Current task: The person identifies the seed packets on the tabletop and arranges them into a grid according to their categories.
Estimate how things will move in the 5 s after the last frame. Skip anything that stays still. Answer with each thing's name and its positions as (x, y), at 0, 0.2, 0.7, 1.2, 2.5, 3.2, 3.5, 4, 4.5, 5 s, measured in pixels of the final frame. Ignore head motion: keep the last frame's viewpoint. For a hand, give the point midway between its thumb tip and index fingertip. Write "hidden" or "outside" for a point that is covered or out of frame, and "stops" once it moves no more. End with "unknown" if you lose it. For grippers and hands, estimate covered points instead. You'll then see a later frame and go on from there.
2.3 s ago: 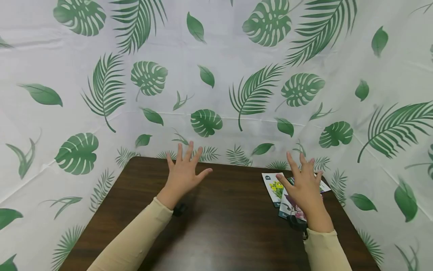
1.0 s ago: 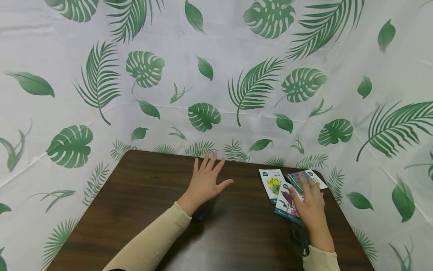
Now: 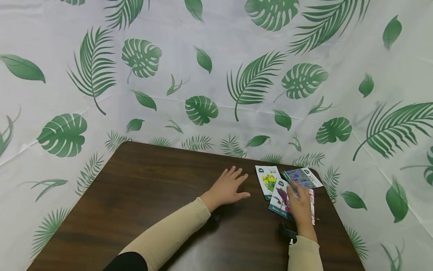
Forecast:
yellow flower seed packet: (269, 181) (269, 181) (269, 181) (269, 181) (256, 185) (251, 185) (247, 184) (242, 184) (234, 181) (228, 179)
left hand: (251, 184) (255, 187) (268, 189) (272, 196) (259, 196) (259, 192) (255, 190) (251, 189) (243, 187) (237, 184)
right hand: (291, 184) (288, 187) (283, 193) stops

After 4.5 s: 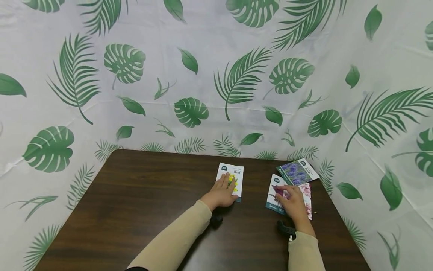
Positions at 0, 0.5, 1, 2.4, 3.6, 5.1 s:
yellow flower seed packet: (229, 181) (223, 180) hidden (194, 172) (179, 170) (180, 170)

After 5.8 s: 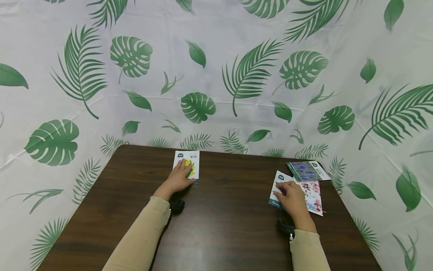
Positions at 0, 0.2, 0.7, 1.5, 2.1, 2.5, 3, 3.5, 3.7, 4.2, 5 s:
purple leaf seed packet: (284, 191) (281, 191) (279, 191) (267, 189) (260, 187) (251, 182) (241, 178) (239, 177) (238, 176) (232, 173) (227, 169)
right hand: (277, 189) (275, 189) (271, 189) (259, 188) (255, 188) (245, 182) (238, 181) (236, 182) (235, 181) (230, 181) (229, 182)

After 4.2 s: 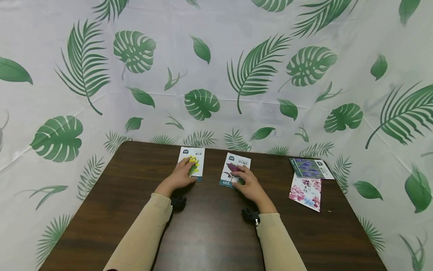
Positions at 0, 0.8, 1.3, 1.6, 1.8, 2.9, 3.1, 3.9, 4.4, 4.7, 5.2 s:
purple leaf seed packet: (235, 171) (230, 167) (227, 167) stops
right hand: (234, 179) (233, 181) (232, 181) (231, 181) (231, 181) (232, 180) (233, 178) (242, 172) (266, 168) (277, 169) (291, 171)

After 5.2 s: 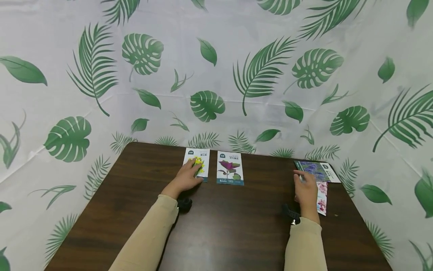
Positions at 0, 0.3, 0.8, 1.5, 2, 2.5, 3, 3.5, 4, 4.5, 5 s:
pink blossom seed packet: (318, 196) (318, 196) (318, 196) (311, 195) (308, 193) (301, 189) (289, 186) (288, 188) (285, 192) (283, 194) (276, 200)
right hand: (296, 173) (301, 174) (304, 178) (304, 183) (299, 183) (291, 182) (285, 181) (282, 182) (278, 186) (275, 190) (268, 197)

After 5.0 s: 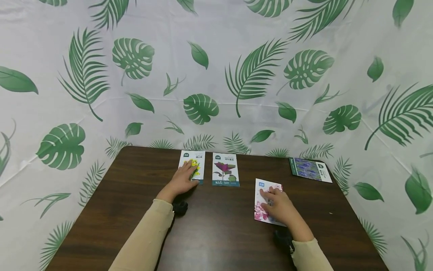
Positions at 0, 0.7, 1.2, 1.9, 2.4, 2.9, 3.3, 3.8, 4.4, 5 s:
pink blossom seed packet: (270, 202) (257, 211) (240, 216) (217, 217) (202, 214) (200, 215) (198, 213) (193, 213) stops
right hand: (263, 198) (251, 207) (234, 213) (210, 214) (203, 212) (202, 218) (200, 216) (198, 216) (198, 218) (202, 218)

